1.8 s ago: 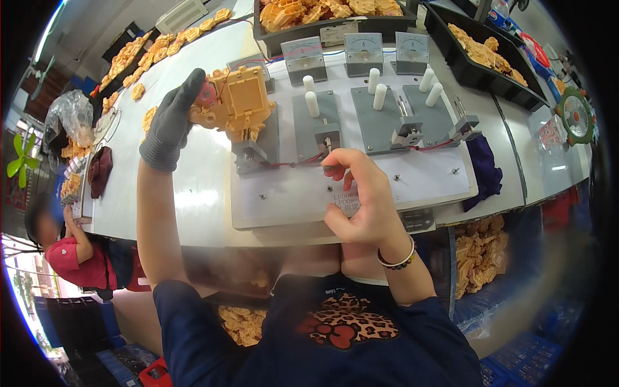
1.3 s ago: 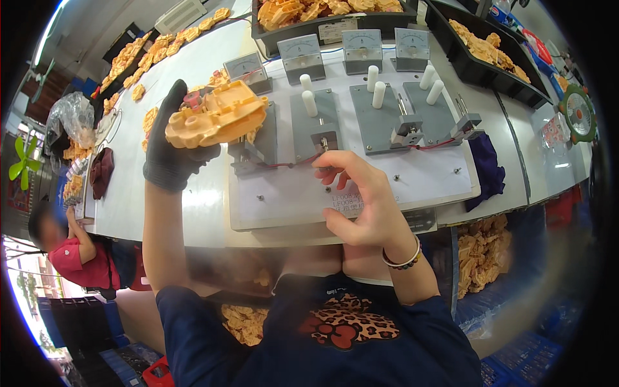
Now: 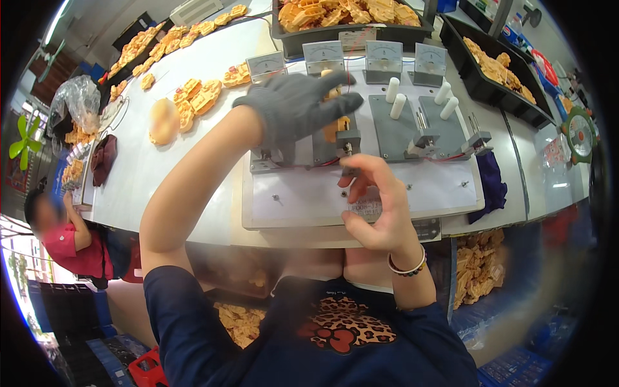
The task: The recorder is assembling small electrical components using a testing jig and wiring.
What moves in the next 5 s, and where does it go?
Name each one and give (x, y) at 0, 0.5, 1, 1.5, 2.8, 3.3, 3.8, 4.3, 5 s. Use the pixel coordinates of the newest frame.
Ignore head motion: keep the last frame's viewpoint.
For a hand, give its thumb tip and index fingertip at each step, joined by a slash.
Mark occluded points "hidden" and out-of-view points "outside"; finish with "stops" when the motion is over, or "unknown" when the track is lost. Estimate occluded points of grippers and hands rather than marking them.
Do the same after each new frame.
yellow plastic gearbox: (184, 116) (186, 116) (196, 131) (376, 65) (402, 106) stops
yellow plastic gearbox: (206, 97) (206, 97) (206, 97) (206, 97) (210, 104) (192, 123) (416, 64) (445, 64) (457, 113)
gray sliding jig clamp: (350, 169) (351, 155) stops
gray sliding jig clamp: (431, 149) (431, 149) (437, 150) (431, 167) (431, 151) stops
gray sliding jig clamp: (483, 150) (483, 150) (483, 150) (483, 150) (483, 150) (482, 148) (483, 164) (484, 166) (485, 161)
left hand: (350, 97)/(334, 83) (195, 132)/(179, 120) (200, 148)/(185, 131) (341, 64)/(372, 48) (219, 111)/(201, 109) (203, 138)/(201, 102) (428, 41)/(425, 32) (458, 83)/(428, 17) (508, 100)/(469, 85)
right hand: (352, 215)/(347, 162) (356, 205)/(388, 130) (430, 178)/(447, 143) (420, 200)/(427, 163) (422, 180)/(454, 133) (464, 164)/(485, 138) (472, 173)/(483, 158) (468, 175)/(480, 158) (472, 170)/(485, 152)

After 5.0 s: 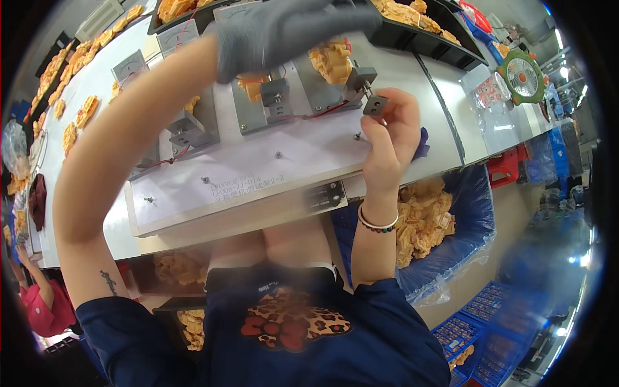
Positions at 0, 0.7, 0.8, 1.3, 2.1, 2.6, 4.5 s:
left hand: (386, 21)/(346, 23) (146, 203)/(141, 201) (147, 202)/(141, 200) (218, 178)/(209, 171) (163, 196)/(152, 188) (163, 197)/(153, 192) (148, 199)/(146, 197)
right hand: (362, 119)/(376, 95) (366, 137)/(373, 130) (367, 136)/(374, 128) (288, 158)/(297, 148) (392, 138)/(396, 131) (391, 134)/(396, 125) (399, 172)/(401, 158)

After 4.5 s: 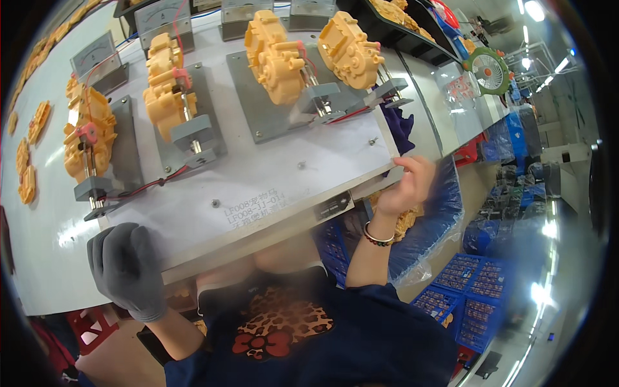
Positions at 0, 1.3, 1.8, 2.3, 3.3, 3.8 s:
right hand: (402, 172)/(400, 157) (389, 170)/(395, 156) (393, 170)/(395, 156) (387, 131)/(396, 111) (377, 135)/(389, 126) (375, 136)/(384, 125)

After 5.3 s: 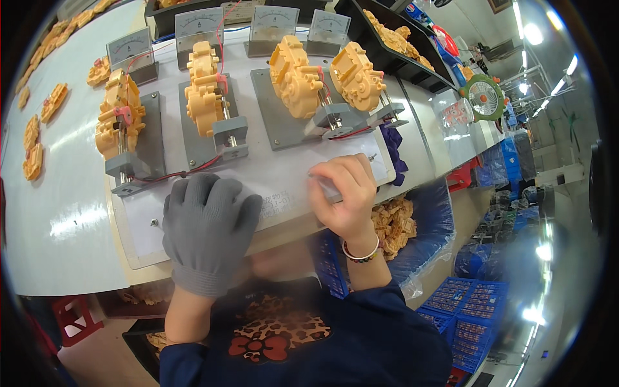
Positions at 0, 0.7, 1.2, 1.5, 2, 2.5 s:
left hand: (246, 200)/(233, 195) (239, 196)/(227, 202) (202, 216)/(196, 214) (158, 210)/(151, 214) (166, 220)/(151, 229) (171, 218)/(151, 233)
right hand: (310, 179)/(316, 170) (382, 157)/(383, 149) (372, 164)/(375, 156) (370, 165)/(372, 155) (373, 158)/(375, 134) (372, 146)/(373, 142)

